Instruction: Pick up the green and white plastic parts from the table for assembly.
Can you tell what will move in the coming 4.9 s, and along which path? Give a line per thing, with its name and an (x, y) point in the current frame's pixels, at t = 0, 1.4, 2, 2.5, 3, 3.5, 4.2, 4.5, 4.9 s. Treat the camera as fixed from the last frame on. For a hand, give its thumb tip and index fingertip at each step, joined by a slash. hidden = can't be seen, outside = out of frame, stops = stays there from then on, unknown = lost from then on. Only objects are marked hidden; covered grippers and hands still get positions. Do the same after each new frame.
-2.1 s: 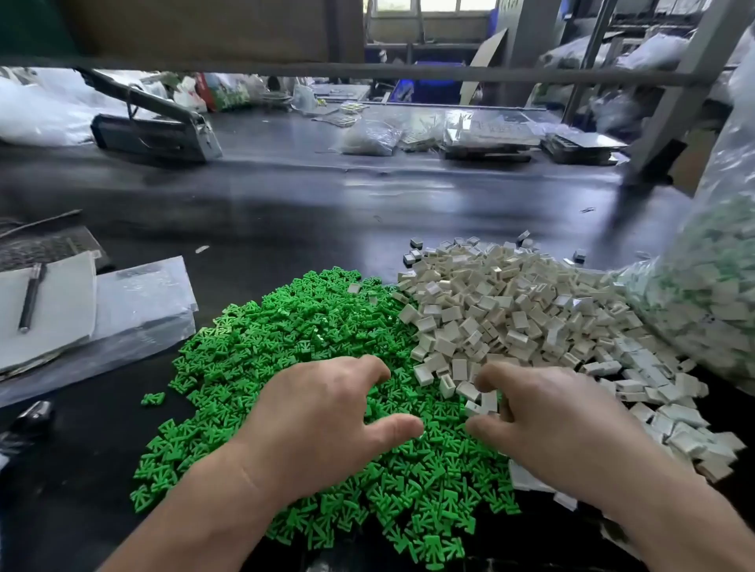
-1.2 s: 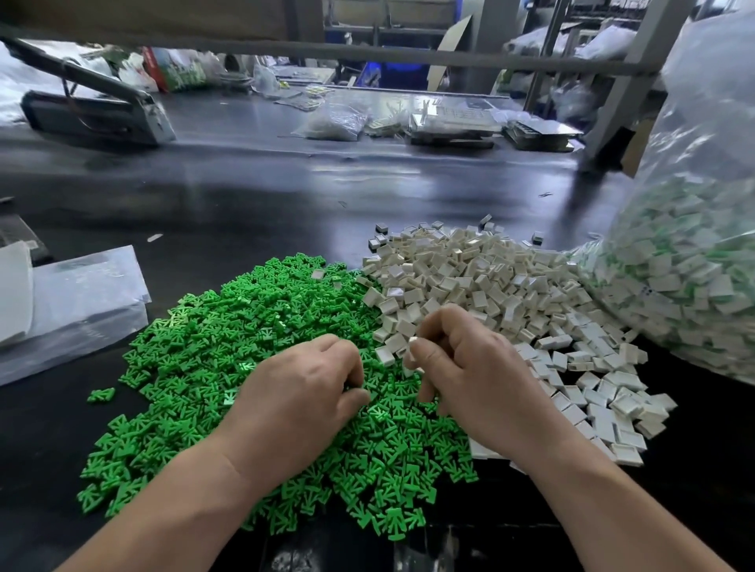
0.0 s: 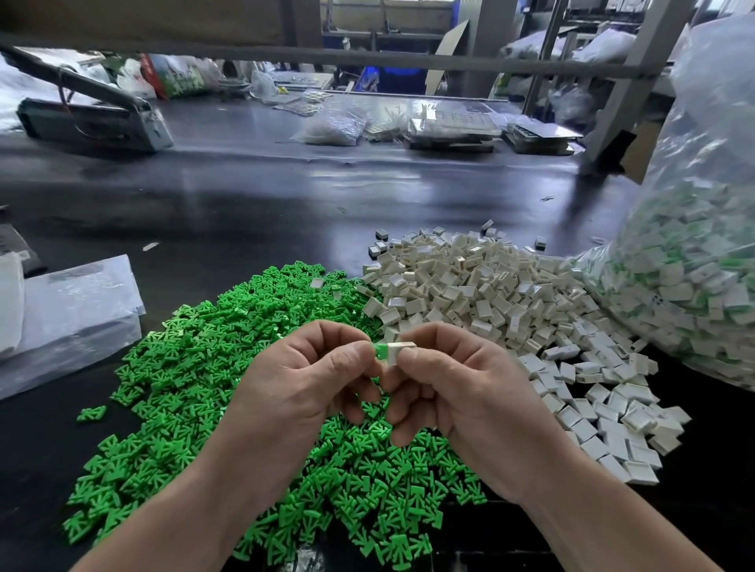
left hand: (369, 355)/(374, 352) (377, 361)/(384, 374) (323, 304)/(403, 360) (316, 310)/(392, 394) (393, 378)/(397, 351) (385, 390)/(365, 334) (392, 397)/(386, 379) (385, 398)/(376, 379) (387, 373)/(389, 356)
right hand: (394, 358)/(386, 360) (385, 358)/(383, 384) (332, 413)/(335, 448) (317, 416)/(320, 448) (387, 357)/(385, 383) (430, 350)/(426, 332) (400, 364)/(405, 367) (412, 351)/(401, 352) (404, 369)/(394, 352)

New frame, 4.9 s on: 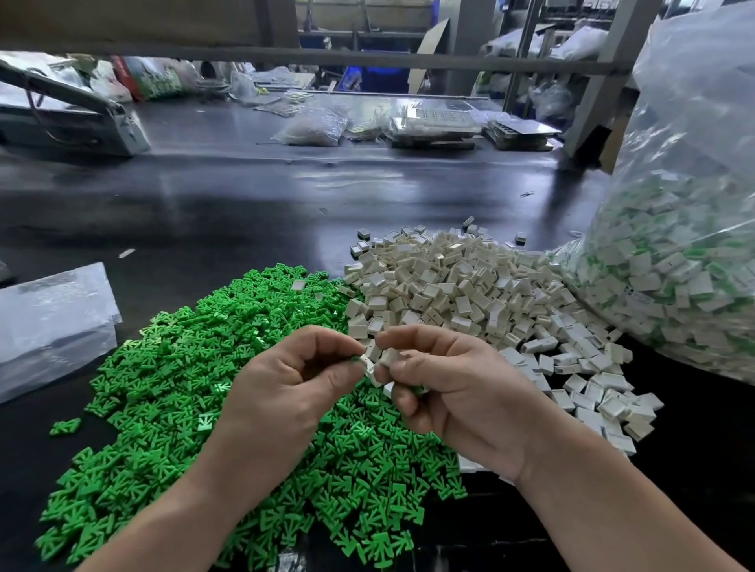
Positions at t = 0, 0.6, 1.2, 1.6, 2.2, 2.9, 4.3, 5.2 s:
white plastic housing: hidden (424, 383) (427, 382) (421, 398) hidden hidden hidden hidden
green plastic clip: hidden (427, 389) (425, 393) (423, 407) hidden hidden hidden hidden
white plastic housing: (388, 357) (395, 365) (387, 350) (375, 352) (368, 360) hidden hidden (369, 372)
green plastic clip: hidden hidden (366, 351) (363, 349) (360, 359) (357, 372) hidden (362, 371)
left hand: (364, 373)/(366, 356) (354, 357)/(359, 345) (364, 365)/(362, 351) (352, 361)/(365, 348) (353, 351)/(371, 345) (362, 365)/(386, 353) (310, 316)/(380, 389) (377, 388)/(364, 368)
right hand: (383, 368)/(372, 352) (384, 362)/(374, 347) (388, 344)/(382, 356) (375, 352)/(364, 358) (369, 359)/(368, 378) (366, 371)/(355, 380) (306, 429)/(286, 436) (368, 366)/(369, 388)

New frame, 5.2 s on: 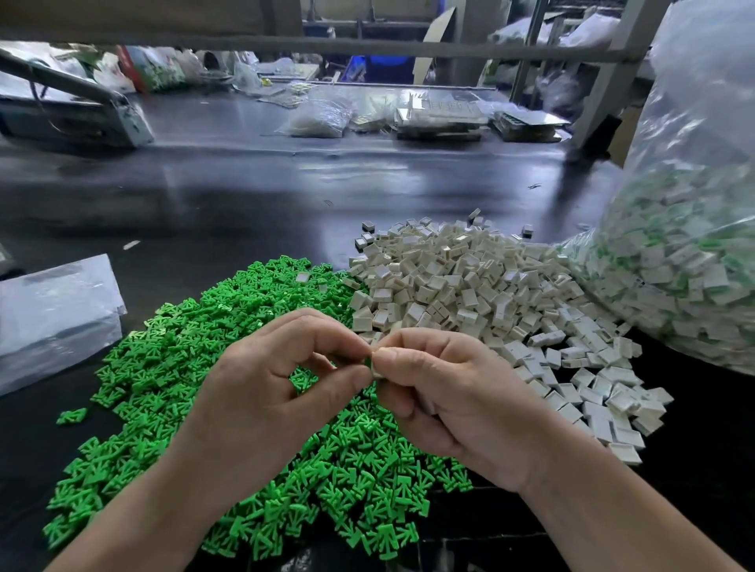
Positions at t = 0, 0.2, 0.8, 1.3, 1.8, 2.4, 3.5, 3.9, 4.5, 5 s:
white plastic housing: (375, 363) (375, 371) (370, 380) (370, 378) (371, 376) (369, 374) (473, 334) hidden hidden hidden
green plastic clip: (368, 362) (367, 370) hidden hidden hidden hidden (459, 334) hidden hidden hidden
white plastic housing: hidden hidden hidden hidden hidden hidden hidden hidden (396, 359) (384, 345)
left hand: (382, 380)/(370, 359) (370, 379)/(374, 361) (360, 372)/(360, 369) (355, 372)/(366, 343) (362, 381)/(374, 361) (354, 376)/(365, 369) (360, 364)/(356, 320) (371, 381)/(373, 343) (351, 345)/(353, 350) (377, 371)/(382, 346)
right hand: (374, 358)/(375, 379) (373, 360)/(375, 382) (362, 364)/(380, 397) (367, 368)/(376, 392) (367, 365)/(376, 393) (363, 368)/(373, 398) (454, 316)/(450, 307) (373, 378)/(379, 341) (399, 354)/(396, 359) (375, 357)/(365, 348)

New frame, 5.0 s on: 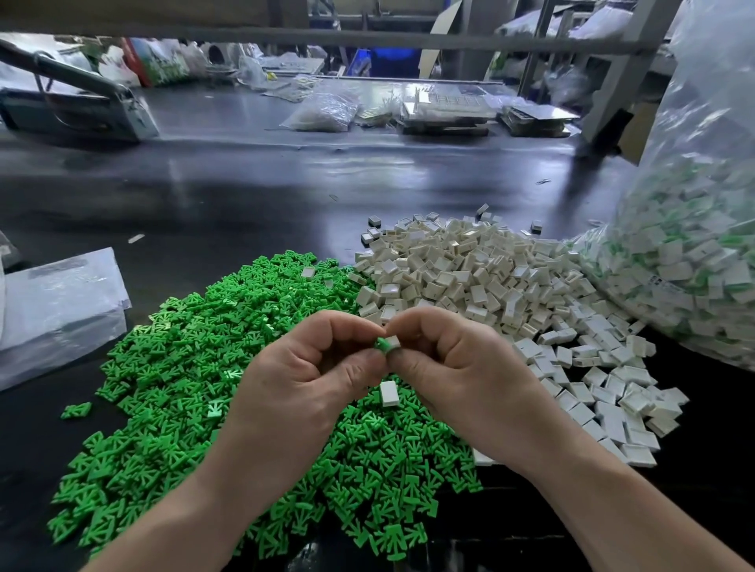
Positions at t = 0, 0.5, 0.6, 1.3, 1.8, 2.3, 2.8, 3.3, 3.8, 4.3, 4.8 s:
white plastic housing: (393, 342) (398, 352) (394, 356) (380, 349) (378, 346) hidden hidden hidden (427, 342) hidden hidden
green plastic clip: (382, 346) (378, 350) (380, 354) (375, 350) (373, 343) (375, 361) (388, 353) (401, 345) (414, 337) hidden hidden
white plastic housing: hidden hidden hidden hidden hidden hidden hidden hidden hidden (387, 383) (398, 340)
left hand: (386, 368)/(391, 343) (371, 350)/(379, 324) (373, 352)/(378, 337) (378, 342)/(364, 346) (369, 340)/(365, 346) (384, 353)/(404, 346) (384, 351)/(400, 337) (380, 354)/(394, 336) (338, 325)/(347, 316) (383, 382)/(374, 361) (359, 346)/(367, 328)
right hand: (383, 354)/(373, 344) (400, 356)/(379, 332) (392, 362)/(367, 341) (375, 350)/(374, 357) (384, 347)/(379, 360) (378, 369)/(376, 384) (374, 354)/(358, 383) (370, 349)/(357, 380) (415, 342)/(415, 343) (372, 387)/(383, 364) (394, 346)/(385, 344)

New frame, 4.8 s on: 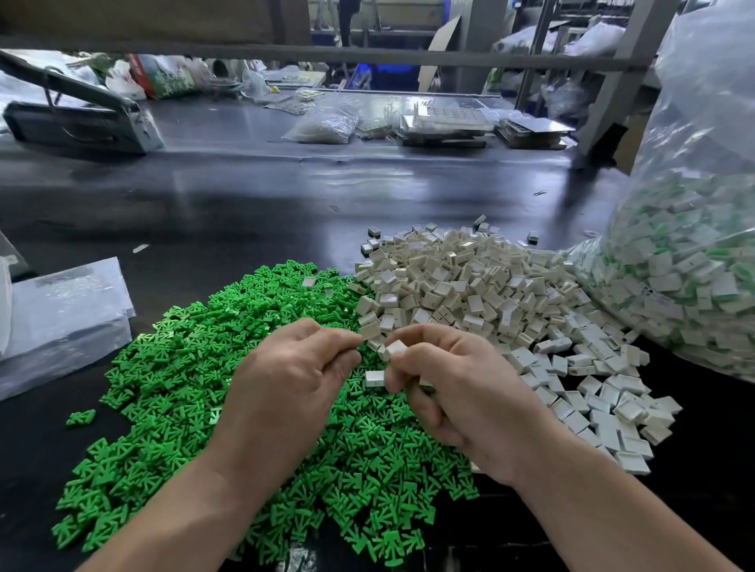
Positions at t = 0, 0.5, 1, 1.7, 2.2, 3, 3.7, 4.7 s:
white plastic housing: (396, 349) (400, 351) (403, 354) (378, 350) (374, 362) (369, 358) (367, 333) hidden
green plastic clip: hidden (368, 346) (354, 339) (364, 343) (363, 362) (364, 354) (362, 334) hidden
left hand: (358, 354)/(366, 337) (363, 359)/(371, 339) (351, 347)/(352, 335) (355, 347)/(363, 346) (356, 362)/(364, 378) (362, 359)/(373, 367) (367, 337)/(374, 352) (362, 360)/(373, 346)
right hand: (392, 355)/(384, 353) (384, 351)/(370, 350) (411, 368)/(376, 336) (375, 353)/(363, 359) (373, 365)/(372, 388) (368, 355)/(366, 381) (363, 342)/(355, 367) (362, 353)/(371, 376)

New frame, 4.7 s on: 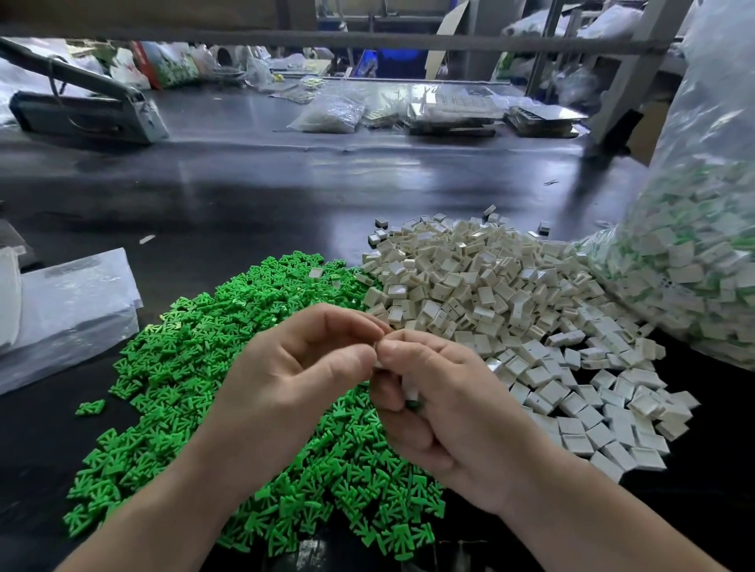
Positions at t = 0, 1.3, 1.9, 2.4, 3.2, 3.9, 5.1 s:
white plastic housing: hidden (383, 368) (419, 353) hidden hidden hidden hidden
white plastic housing: hidden hidden hidden hidden hidden (400, 350) (423, 336)
left hand: (373, 352)/(383, 337) (371, 372)/(379, 364) (370, 346)/(371, 355) (391, 379)/(377, 379) (407, 390)/(401, 348) (408, 372)/(405, 322) (374, 386)/(370, 381)
right hand: (372, 345)/(382, 368) (378, 361)/(390, 384) (409, 354)/(409, 360) (433, 339)/(427, 327) (458, 321)/(443, 320) (401, 343)/(391, 371) (423, 334)/(425, 338)

